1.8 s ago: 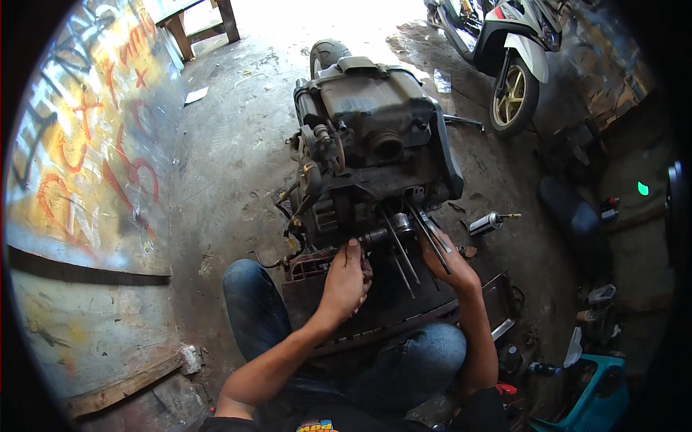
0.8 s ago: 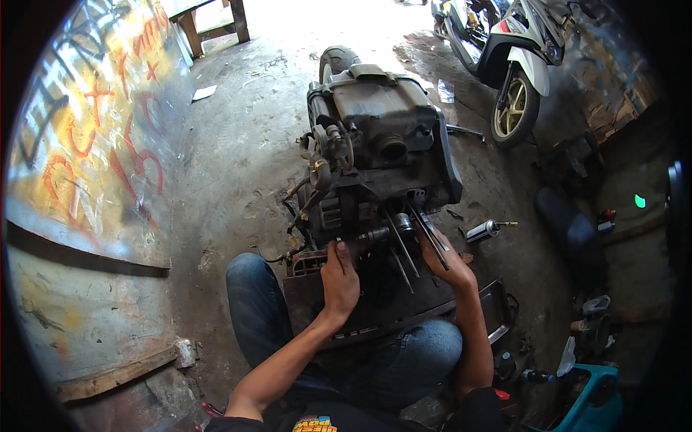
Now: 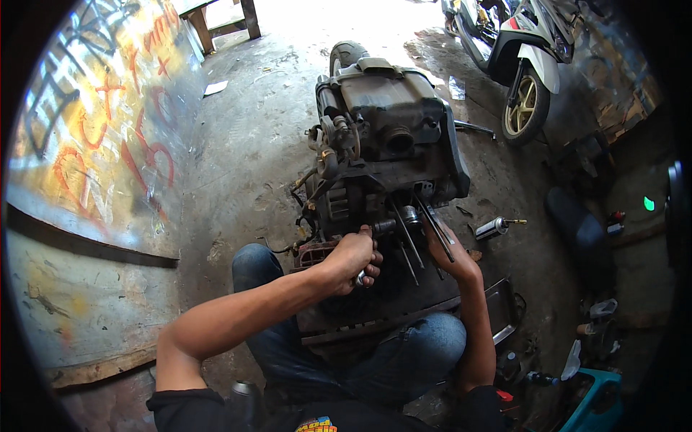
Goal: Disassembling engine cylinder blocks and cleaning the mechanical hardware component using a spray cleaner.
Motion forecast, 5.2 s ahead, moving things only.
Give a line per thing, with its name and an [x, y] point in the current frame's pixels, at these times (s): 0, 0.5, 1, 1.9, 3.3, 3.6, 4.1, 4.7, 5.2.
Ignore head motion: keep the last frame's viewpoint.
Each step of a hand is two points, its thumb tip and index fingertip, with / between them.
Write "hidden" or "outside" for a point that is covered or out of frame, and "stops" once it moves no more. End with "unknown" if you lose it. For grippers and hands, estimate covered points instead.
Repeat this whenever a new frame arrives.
small silver wrench: [360, 275] [361, 256] [359, 254] [355, 250] hidden [352, 282] hidden hidden [335, 261]
left hand: [368, 228]/[376, 245] [377, 228]/[377, 243] [371, 236]/[366, 233] [370, 228]/[370, 234] [366, 224]/[357, 232] [365, 220]/[368, 246] [369, 225]/[371, 245] [365, 237]/[365, 245] [360, 222]/[361, 237]

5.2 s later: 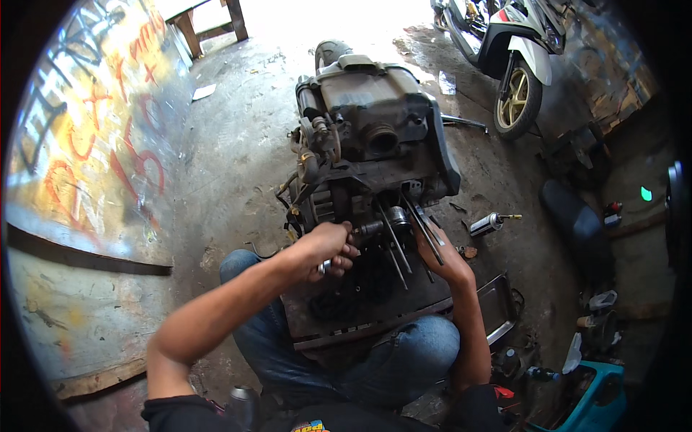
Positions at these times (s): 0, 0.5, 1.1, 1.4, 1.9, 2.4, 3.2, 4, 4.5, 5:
small silver wrench: [325, 266] [319, 243] [310, 220] [324, 257] [326, 263] [337, 266] [353, 271] hidden hidden [330, 239]
left hand: [350, 225]/[351, 241] [348, 225]/[347, 237] [344, 225]/[346, 234] [352, 226]/[354, 244] [350, 220]/[351, 240] [360, 235]/[359, 236] [354, 219]/[358, 255] [346, 236]/[354, 252] [338, 217]/[347, 244] [351, 235]/[354, 236]
right hand: [419, 244]/[413, 221] [410, 234]/[405, 210] [406, 236]/[401, 208] [410, 226]/[406, 208] [410, 237]/[405, 212] [421, 235]/[416, 221] [414, 237]/[410, 215] [406, 234]/[405, 210] [404, 230]/[400, 213] [402, 238]/[402, 211]

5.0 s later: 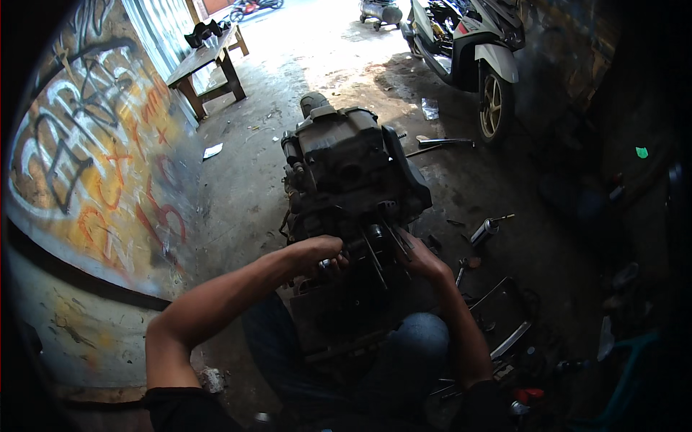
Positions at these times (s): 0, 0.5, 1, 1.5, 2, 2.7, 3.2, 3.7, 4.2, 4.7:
small silver wrench: [325, 262] [334, 284] [333, 281] [333, 278] [332, 275] hidden hidden hidden hidden [347, 298]
left hand: [343, 257]/[344, 257] [347, 251]/[351, 263] [343, 252]/[350, 264] [332, 243]/[343, 264] [347, 251]/[352, 259] [348, 252]/[352, 255] [337, 255]/[343, 258] [343, 250]/[349, 257] [343, 248]/[349, 255] [339, 244]/[346, 265]
right hand: [387, 253]/[386, 231] [397, 253]/[393, 235] [402, 253]/[395, 234] [398, 246]/[392, 234] [396, 246]/[390, 233] [405, 248]/[399, 235] [400, 244]/[393, 230] stops

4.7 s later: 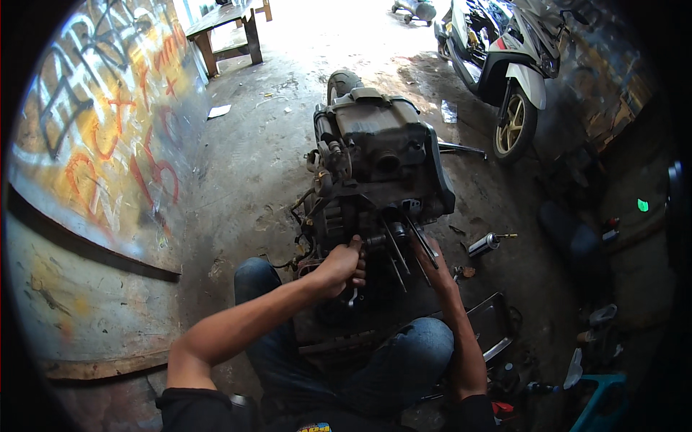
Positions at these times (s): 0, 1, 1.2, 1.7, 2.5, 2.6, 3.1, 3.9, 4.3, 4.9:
left hand: [355, 234]/[359, 256] [357, 240]/[360, 260] [356, 239]/[361, 257] [353, 234]/[357, 255] [352, 238]/[353, 258] [349, 236]/[354, 259] [360, 241]/[362, 254] [355, 248]/[361, 271] [365, 246]/[369, 260] [364, 241]/[371, 261]
right hand: [412, 246]/[410, 233] [414, 250]/[414, 234] [414, 246]/[411, 234] [409, 247]/[409, 232] [409, 244]/[407, 235] [409, 244]/[408, 235] [415, 243]/[412, 236] [428, 254]/[428, 256] [435, 257]/[434, 271] [430, 255]/[432, 265]

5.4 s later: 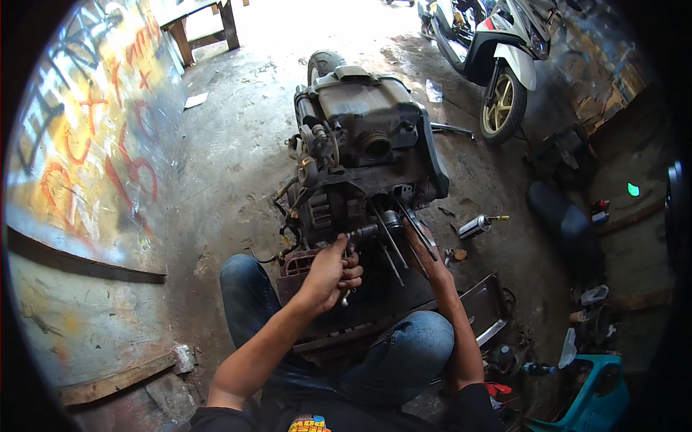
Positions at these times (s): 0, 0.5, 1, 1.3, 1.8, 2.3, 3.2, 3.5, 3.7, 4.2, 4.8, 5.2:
small silver wrench: [347, 288] [352, 281] [348, 281] [345, 281] [340, 282] [345, 274] [353, 282] [348, 274] [348, 281] [352, 289] [325, 296] [331, 300]
left hand: [345, 238]/[349, 253] [341, 236]/[346, 251] [341, 236]/[352, 248] [345, 235]/[346, 247] [339, 237]/[338, 247] [330, 231]/[333, 258] [343, 230]/[344, 236] [341, 229]/[346, 240] [338, 234]/[341, 239] [345, 235]/[343, 232] [326, 245]/[325, 245] [344, 260]/[335, 245]

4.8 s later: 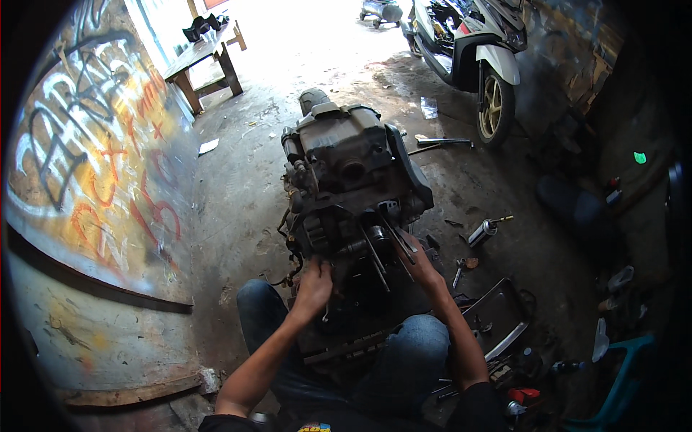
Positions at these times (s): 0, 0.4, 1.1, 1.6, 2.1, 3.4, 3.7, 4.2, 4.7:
left hand: [329, 264]/[331, 264] [345, 275]/[336, 262] [342, 245]/[344, 256] [342, 244]/[344, 257] [343, 243]/[347, 256] [343, 246]/[345, 250] stops

